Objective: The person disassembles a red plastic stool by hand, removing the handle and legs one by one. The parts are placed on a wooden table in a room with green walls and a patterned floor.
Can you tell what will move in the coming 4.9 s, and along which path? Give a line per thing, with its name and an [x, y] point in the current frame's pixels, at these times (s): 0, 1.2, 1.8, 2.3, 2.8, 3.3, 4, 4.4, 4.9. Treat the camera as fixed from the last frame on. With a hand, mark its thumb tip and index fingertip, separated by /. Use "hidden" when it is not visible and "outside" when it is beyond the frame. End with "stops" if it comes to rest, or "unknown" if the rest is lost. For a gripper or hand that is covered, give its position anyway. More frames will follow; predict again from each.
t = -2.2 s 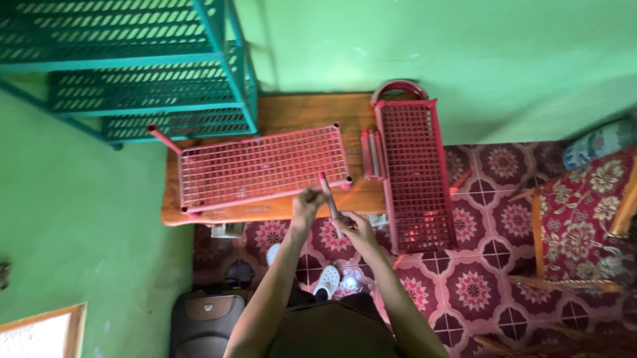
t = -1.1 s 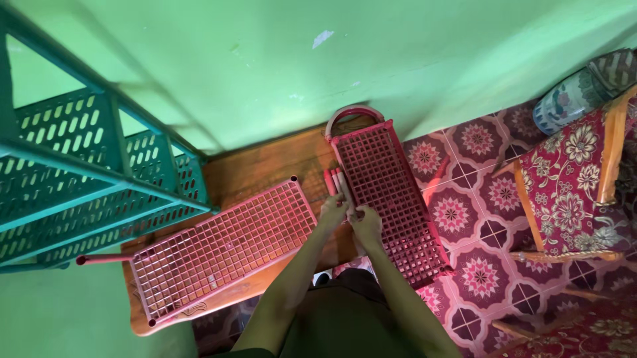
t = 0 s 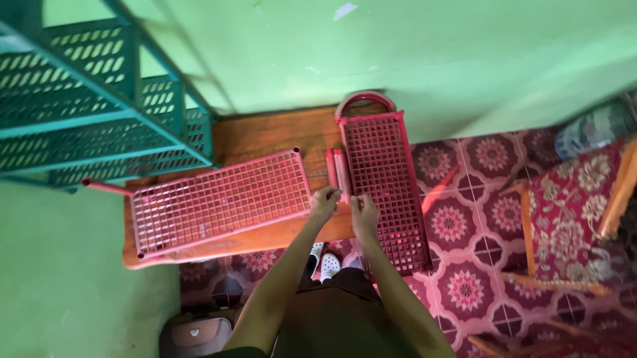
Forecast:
pink plastic tube leg: [108, 188] [108, 188] [124, 164] [120, 146] [128, 151] [197, 176] [322, 188] [335, 177] [338, 174]
left hand: [338, 193]/[340, 192] [146, 215]/[137, 217] [137, 180]/[132, 174] [141, 175]/[134, 170] [104, 173]/[122, 169] [168, 172]/[173, 169] [326, 202]/[325, 195] [343, 194]/[335, 187] [342, 187]/[335, 181]
right hand: [352, 198]/[356, 200] [162, 195]/[181, 199] [98, 165]/[107, 163] [92, 146]/[105, 152] [113, 135]/[121, 146] [206, 186]/[203, 178] [323, 218]/[326, 209] [335, 206]/[342, 200] [355, 197]/[359, 190]

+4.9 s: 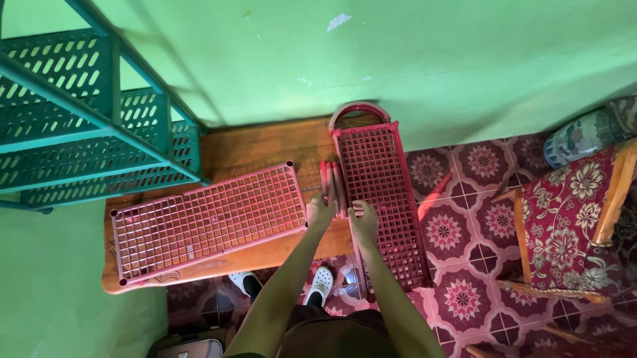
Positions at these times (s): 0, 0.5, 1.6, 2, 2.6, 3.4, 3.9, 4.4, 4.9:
pink plastic grid shelf panel: [209, 222] [209, 222] [209, 222] [202, 221] [185, 221] [155, 202] [150, 180] [132, 189] [132, 189]
left hand: [336, 200]/[328, 194] [332, 199]/[327, 190] [241, 237]/[242, 239] [203, 247]/[202, 252] [196, 240]/[191, 240] [154, 200]/[160, 202] [156, 173]/[161, 171] [144, 202]/[157, 205] [117, 280]/[92, 287]
right hand: [349, 209]/[354, 202] [347, 206]/[352, 200] [292, 229]/[306, 208] [297, 228]/[303, 208] [292, 216]/[296, 198] [270, 168]/[279, 156] [260, 153]/[276, 149] [195, 196]/[200, 199] [142, 243]/[148, 241]

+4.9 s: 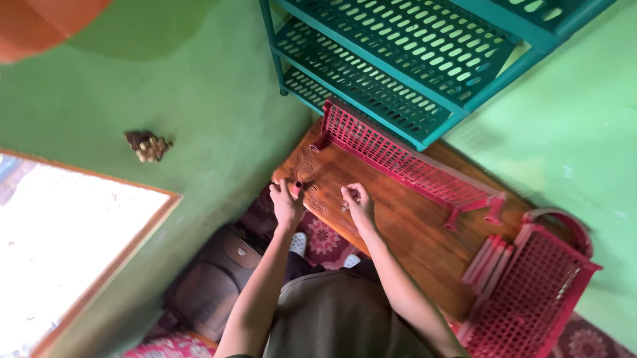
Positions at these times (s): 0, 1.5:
short red plastic foot: [297, 188] [383, 257]
left hand: [303, 191]/[288, 181] [383, 265]/[386, 256]
right hand: [344, 188]/[346, 190] [386, 260]/[393, 256]

